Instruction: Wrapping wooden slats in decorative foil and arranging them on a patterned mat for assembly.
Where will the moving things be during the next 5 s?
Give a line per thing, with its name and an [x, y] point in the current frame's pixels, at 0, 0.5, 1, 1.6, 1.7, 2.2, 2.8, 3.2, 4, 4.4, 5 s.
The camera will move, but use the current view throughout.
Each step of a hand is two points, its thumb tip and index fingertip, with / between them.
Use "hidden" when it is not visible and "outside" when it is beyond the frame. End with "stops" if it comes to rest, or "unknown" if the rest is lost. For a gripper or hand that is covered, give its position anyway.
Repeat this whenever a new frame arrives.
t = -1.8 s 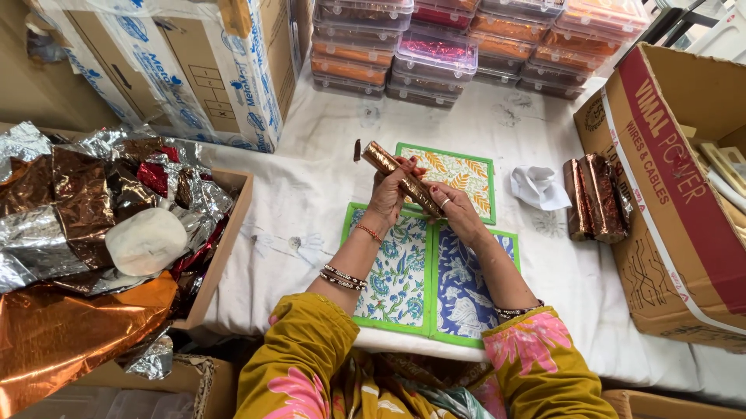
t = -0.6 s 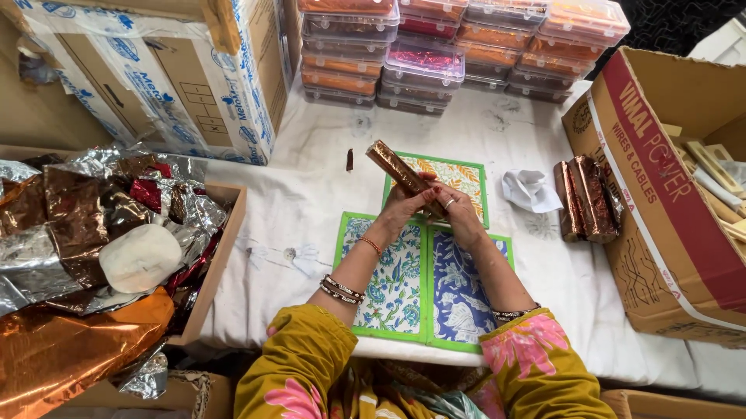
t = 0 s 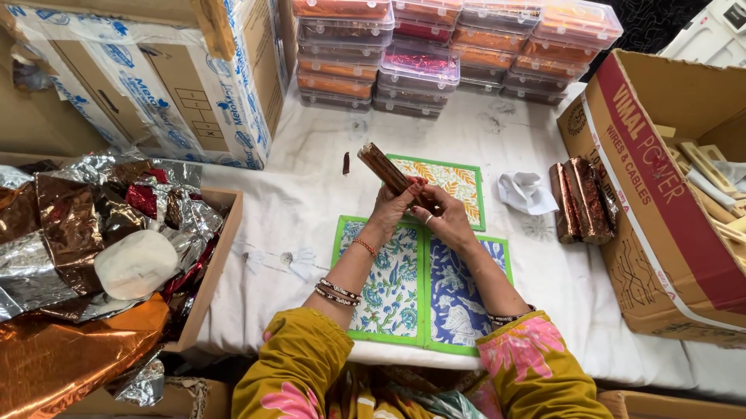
copper foil-wrapped slat: [399, 180] [399, 179] [391, 184] [393, 189] [396, 189] [393, 179] [390, 177] [388, 187] [528, 163] [552, 198] [552, 196]
left hand: [419, 185]/[422, 183] [420, 186]/[422, 184] [406, 175]/[408, 174] [377, 162]/[379, 163] [371, 159]/[374, 158] [419, 184]/[420, 178] [410, 176]/[413, 175] [382, 163]/[383, 165] [407, 182]/[393, 165] [412, 188]/[401, 171] [413, 190]/[405, 176]
right hand: [415, 209]/[417, 187] [410, 212]/[414, 190] [409, 214]/[413, 190] [417, 212]/[417, 188] [419, 209]/[421, 187] [415, 207]/[417, 190] [413, 210]/[413, 191] [414, 212]/[415, 190] [532, 199]/[545, 191] [547, 222]/[567, 225] [541, 227]/[564, 224]

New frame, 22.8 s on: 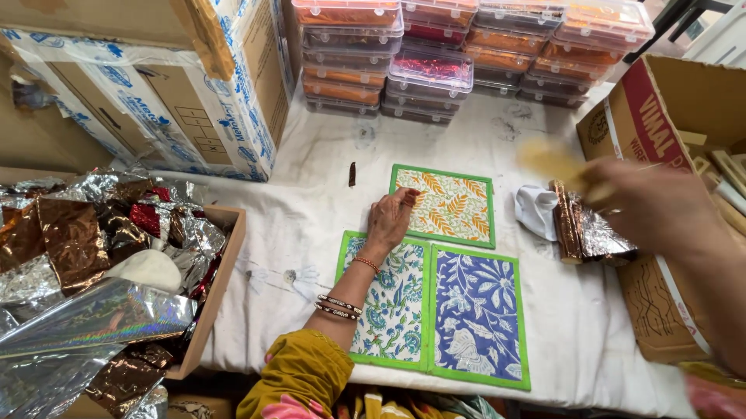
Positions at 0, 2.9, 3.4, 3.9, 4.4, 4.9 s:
cream slotted slat: [562, 169] [448, 227] [445, 212] stops
cream slotted slat: hidden hidden hidden [681, 173] [448, 197] [440, 184]
plain cream slat: hidden hidden hidden outside [509, 176] [545, 175]
left hand: [418, 195]/[418, 199] [434, 228]/[430, 205] [433, 220]/[428, 200] [425, 196]/[422, 188] [434, 212]/[425, 182] [429, 203]/[418, 185]

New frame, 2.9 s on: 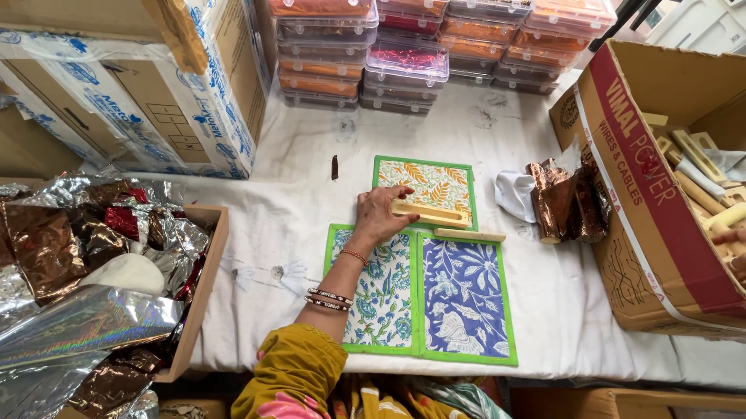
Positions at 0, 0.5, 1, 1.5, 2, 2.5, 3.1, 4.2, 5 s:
cream slotted slat: [430, 214] [426, 200] [423, 196] [423, 200] [423, 200] [423, 200] [423, 200] [423, 200] [410, 203]
thin wooden stick: [470, 235] [470, 235] [470, 235] [470, 235] [470, 235] [470, 235] [470, 235] [606, 164] hidden
cream slotted slat: hidden hidden [640, 152] [428, 185] [420, 172] [416, 168] [414, 167] [415, 169] [411, 162]
plain cream slat: hidden hidden [727, 183] [485, 161] [518, 159] [500, 161] [638, 122] hidden hidden
left hand: [416, 216]/[411, 194] [415, 208]/[409, 189] [406, 185]/[403, 178] [416, 200]/[406, 171] [410, 192]/[399, 175] [408, 186]/[395, 172] [406, 185]/[394, 174] [408, 189]/[393, 172] [403, 182]/[389, 169]

